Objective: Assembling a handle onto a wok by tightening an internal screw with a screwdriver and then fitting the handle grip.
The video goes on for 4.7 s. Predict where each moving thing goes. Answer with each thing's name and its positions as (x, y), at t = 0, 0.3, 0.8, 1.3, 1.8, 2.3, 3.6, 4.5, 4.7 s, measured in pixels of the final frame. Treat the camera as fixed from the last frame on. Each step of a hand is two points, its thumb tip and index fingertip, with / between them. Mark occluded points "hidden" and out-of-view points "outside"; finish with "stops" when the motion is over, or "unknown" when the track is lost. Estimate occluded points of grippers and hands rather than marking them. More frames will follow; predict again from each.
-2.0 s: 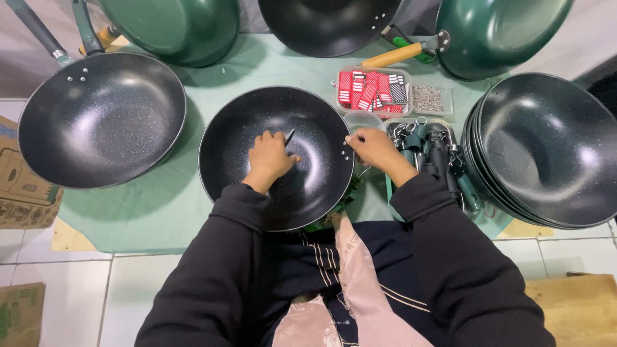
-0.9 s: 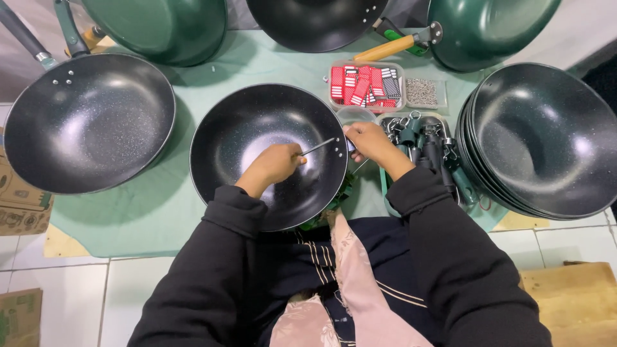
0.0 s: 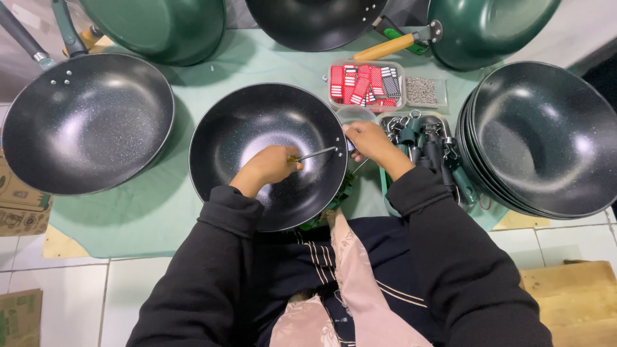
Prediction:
yellow-handled screwdriver: (300, 159) (300, 160) (300, 160) (300, 159) (300, 159) (299, 158) (295, 147) stops
left hand: (299, 167)/(298, 161) (299, 168)/(298, 161) (298, 167)/(296, 161) (299, 167)/(296, 161) (298, 167)/(297, 161) (295, 170)/(288, 161) (276, 157)/(272, 142) (279, 160)/(272, 149) (280, 161)/(272, 154)

